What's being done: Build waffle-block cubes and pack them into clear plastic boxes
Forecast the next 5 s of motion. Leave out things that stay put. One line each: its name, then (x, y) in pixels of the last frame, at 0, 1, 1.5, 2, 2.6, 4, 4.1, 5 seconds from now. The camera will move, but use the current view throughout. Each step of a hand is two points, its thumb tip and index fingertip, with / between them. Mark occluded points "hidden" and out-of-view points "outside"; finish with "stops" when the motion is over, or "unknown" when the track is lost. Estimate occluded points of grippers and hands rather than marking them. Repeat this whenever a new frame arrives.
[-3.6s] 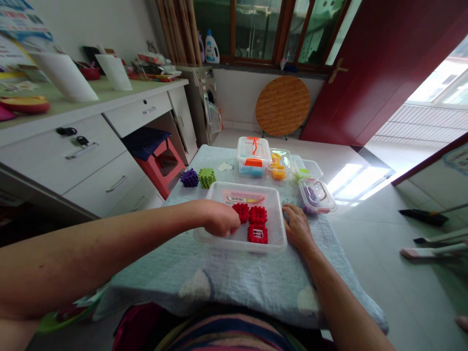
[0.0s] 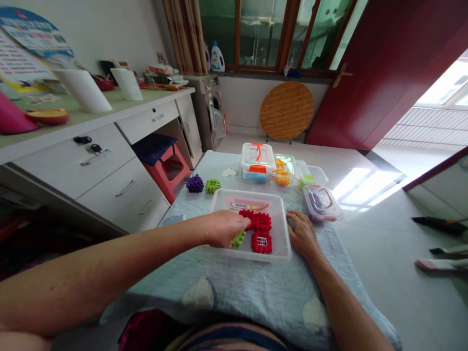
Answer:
green waffle-block stack: (213, 186) (213, 186) (213, 186) (213, 186) (213, 186) (218, 187) (219, 187) (221, 173)
left hand: (231, 246)/(243, 234) (231, 246)/(245, 241) (241, 237)/(249, 228) (242, 242)/(247, 244) (242, 243)/(249, 240) (216, 197)/(221, 186) (217, 197)/(222, 186) (214, 186)/(226, 176)

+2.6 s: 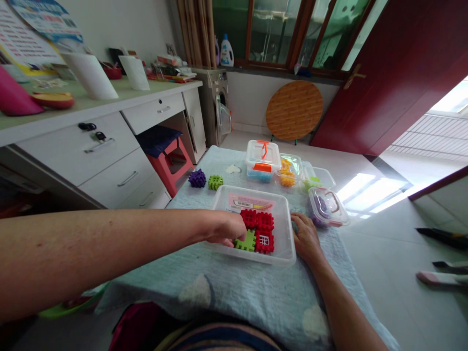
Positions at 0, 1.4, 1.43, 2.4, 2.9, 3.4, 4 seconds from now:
green waffle-block stack: (216, 182) (221, 183) (222, 183) (227, 169) (236, 223) hidden hidden
left hand: (244, 242)/(250, 240) (219, 193)/(224, 182) (219, 193)/(224, 182) (218, 181)/(231, 172) (231, 231)/(240, 223) (233, 228)/(237, 221) (224, 230)/(231, 237)

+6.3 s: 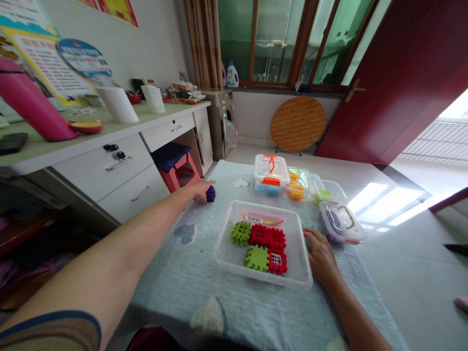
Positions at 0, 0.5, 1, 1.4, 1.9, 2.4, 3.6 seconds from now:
purple waffle-block stack: (210, 194) (212, 195) (232, 195) (245, 244) (244, 251) (246, 254) hidden
left hand: (203, 202)/(215, 182) (207, 203)/(218, 186) (226, 210)/(244, 190) (237, 254)/(252, 241) (239, 258)/(248, 244) (237, 263)/(249, 253) (242, 261)/(247, 265)

